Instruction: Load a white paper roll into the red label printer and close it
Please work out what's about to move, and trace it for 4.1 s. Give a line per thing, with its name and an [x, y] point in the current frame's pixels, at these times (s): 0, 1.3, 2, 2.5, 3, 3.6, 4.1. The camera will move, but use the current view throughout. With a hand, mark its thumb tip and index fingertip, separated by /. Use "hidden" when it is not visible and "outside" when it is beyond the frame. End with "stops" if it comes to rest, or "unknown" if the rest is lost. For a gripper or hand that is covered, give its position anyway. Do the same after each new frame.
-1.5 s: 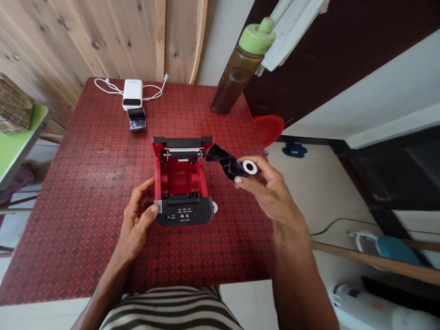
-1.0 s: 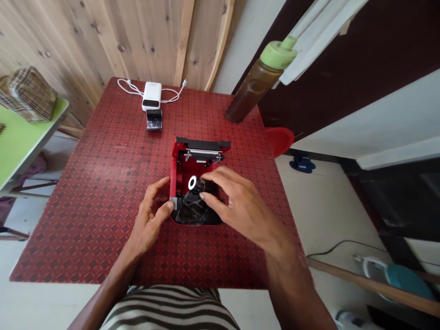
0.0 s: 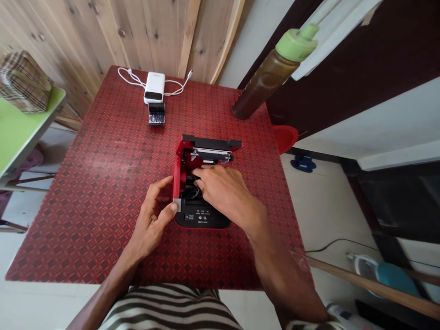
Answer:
black roll with white core: [193, 183] [200, 191] hidden hidden hidden [198, 187] [198, 187]
left hand: [178, 199]/[176, 179] [187, 158]/[188, 164] [186, 192]/[177, 168] [177, 200]/[173, 177] [178, 199]/[175, 180] [177, 201]/[175, 179] [170, 192]/[173, 180]
right hand: [202, 180]/[194, 184] [212, 206]/[196, 205] [208, 210]/[216, 182] [213, 223]/[239, 195] [209, 224]/[239, 201] [207, 224]/[242, 200] [220, 226]/[236, 201]

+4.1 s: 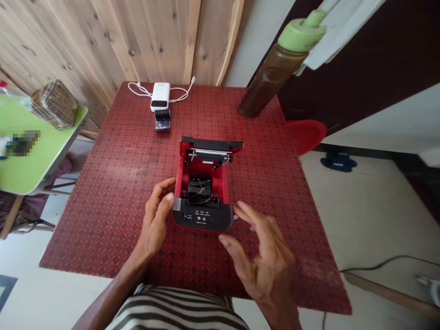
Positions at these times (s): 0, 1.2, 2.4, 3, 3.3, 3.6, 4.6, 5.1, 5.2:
black roll with white core: [199, 188] [256, 176] [231, 171] stops
black roll with white core: [235, 216] [235, 216] [235, 216] [271, 214] [237, 219] [201, 185] [195, 186] [197, 187] [199, 187]
left hand: [171, 192]/[177, 181] [163, 186]/[177, 183] [167, 187]/[176, 182] [169, 189]/[176, 183] [170, 190]/[176, 183] [169, 190]/[177, 183] [170, 190]/[177, 184] [166, 187]/[173, 183] [162, 182]/[170, 177]
right hand: [220, 226]/[236, 201] [246, 181]/[252, 171] [244, 201]/[242, 183] [250, 216]/[254, 207] [233, 230]/[225, 204] [206, 187]/[198, 187] [203, 183]/[196, 189] [206, 202]/[195, 201] [205, 200]/[196, 204]

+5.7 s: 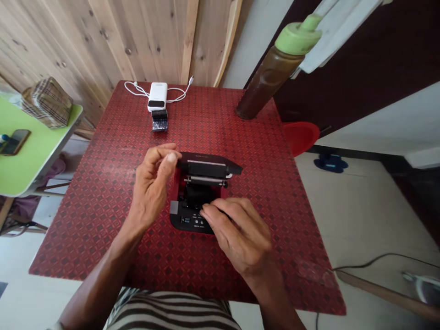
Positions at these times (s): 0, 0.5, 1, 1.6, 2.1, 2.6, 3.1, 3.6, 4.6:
black roll with white core: [199, 194] hidden hidden hidden hidden [198, 180] [193, 185] [192, 185] [231, 215]
left hand: [175, 154]/[179, 160] [182, 189]/[173, 168] [182, 190]/[177, 171] [174, 200]/[174, 181] [175, 199]/[175, 180] [175, 201]/[175, 181] [175, 202]/[174, 182] [176, 202]/[175, 182] [172, 200]/[172, 181]
right hand: [209, 210]/[198, 211] [206, 212]/[202, 210] [208, 215]/[211, 195] [203, 230]/[215, 206] [204, 228]/[217, 206] [239, 219]/[236, 194] [200, 187]/[192, 189] [198, 181]/[192, 182] [225, 220]/[224, 214]

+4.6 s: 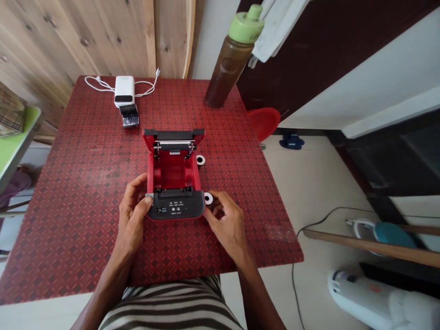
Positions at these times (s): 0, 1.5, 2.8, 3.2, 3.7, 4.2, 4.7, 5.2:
black roll with white core: [200, 160] [229, 181] [173, 176] [173, 176] [172, 179] [169, 178] [173, 182] hidden
left hand: [149, 195]/[148, 177] [151, 195]/[149, 176] [152, 196]/[152, 178] [152, 196]/[151, 178] [152, 195]/[151, 178] [151, 195]/[151, 178] [130, 131]/[148, 135] [158, 183]/[148, 164]
right hand: [204, 204]/[202, 200] [233, 192]/[216, 174] [176, 175]/[172, 176] [174, 175]/[172, 179] [177, 187]/[170, 192] [178, 186]/[175, 194] [189, 199]/[182, 202] [187, 203]/[179, 204]

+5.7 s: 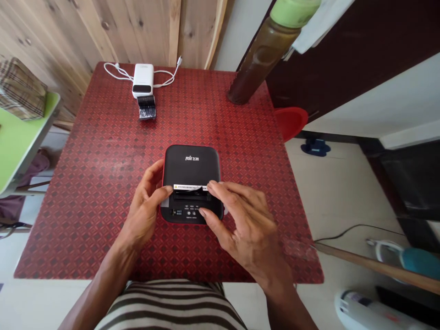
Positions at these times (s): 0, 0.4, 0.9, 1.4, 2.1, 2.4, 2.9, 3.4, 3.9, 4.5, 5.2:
black roll with white core: hidden hidden hidden [191, 188] [185, 178] [184, 178] [196, 178] [248, 154] [220, 169] [220, 165] [220, 165]
black roll with white core: hidden [224, 208] [224, 208] [224, 208] [224, 208] [224, 208] [224, 208] [224, 208] [224, 208] [224, 208] [255, 225]
left hand: [175, 183]/[169, 162] [170, 189]/[165, 167] [169, 197]/[165, 174] [168, 197]/[165, 174] [163, 197]/[163, 175] [160, 195]/[164, 175] stops
right hand: [206, 205]/[207, 185] [219, 214]/[223, 191] [216, 222]/[226, 201] [215, 221]/[224, 201] [187, 178]/[181, 182] [187, 174]/[182, 177] [200, 179]/[195, 178] [237, 155]/[248, 154] [214, 177]/[213, 168] [224, 213]/[224, 198] [251, 232]/[237, 214]

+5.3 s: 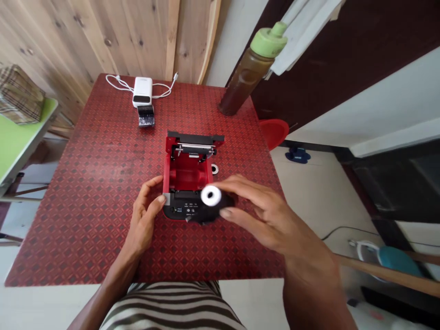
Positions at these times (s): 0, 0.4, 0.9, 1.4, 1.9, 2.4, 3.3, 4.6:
black roll with white core: [213, 198] [184, 178] [184, 179] [184, 180] [182, 179] [187, 180] hidden hidden
left hand: [162, 194]/[163, 179] [164, 193]/[164, 180] [164, 194]/[164, 179] [164, 193]/[164, 179] [164, 194]/[164, 180] [158, 155]/[159, 137] [174, 181]/[167, 164] [168, 194]/[164, 170]
right hand: [221, 206]/[206, 193] [191, 179]/[185, 180] [187, 177]/[186, 181] [196, 186]/[186, 192] [188, 184]/[188, 195] [204, 186]/[196, 198] [204, 200]/[198, 198] [189, 216]/[199, 195]

